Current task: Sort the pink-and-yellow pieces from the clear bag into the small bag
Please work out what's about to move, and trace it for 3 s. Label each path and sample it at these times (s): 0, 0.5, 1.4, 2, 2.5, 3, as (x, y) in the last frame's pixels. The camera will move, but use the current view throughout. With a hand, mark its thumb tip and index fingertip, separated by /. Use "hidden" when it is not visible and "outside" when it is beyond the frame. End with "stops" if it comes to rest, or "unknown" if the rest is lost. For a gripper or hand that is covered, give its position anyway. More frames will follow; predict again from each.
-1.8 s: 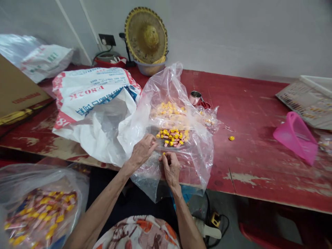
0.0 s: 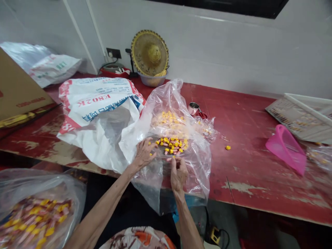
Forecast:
pink-and-yellow piece: (171, 159) (162, 154) hidden hidden (157, 167) hidden
left hand: (153, 151)/(157, 147) (156, 155)/(160, 151) (157, 161)/(157, 162) (161, 164)/(161, 164) (156, 160)/(157, 160) (161, 164)/(160, 165)
right hand: (174, 156)/(172, 160) (161, 152)/(161, 154) (171, 164)/(167, 162) (169, 164)/(169, 159) (162, 145)/(158, 142) (167, 142)/(167, 146)

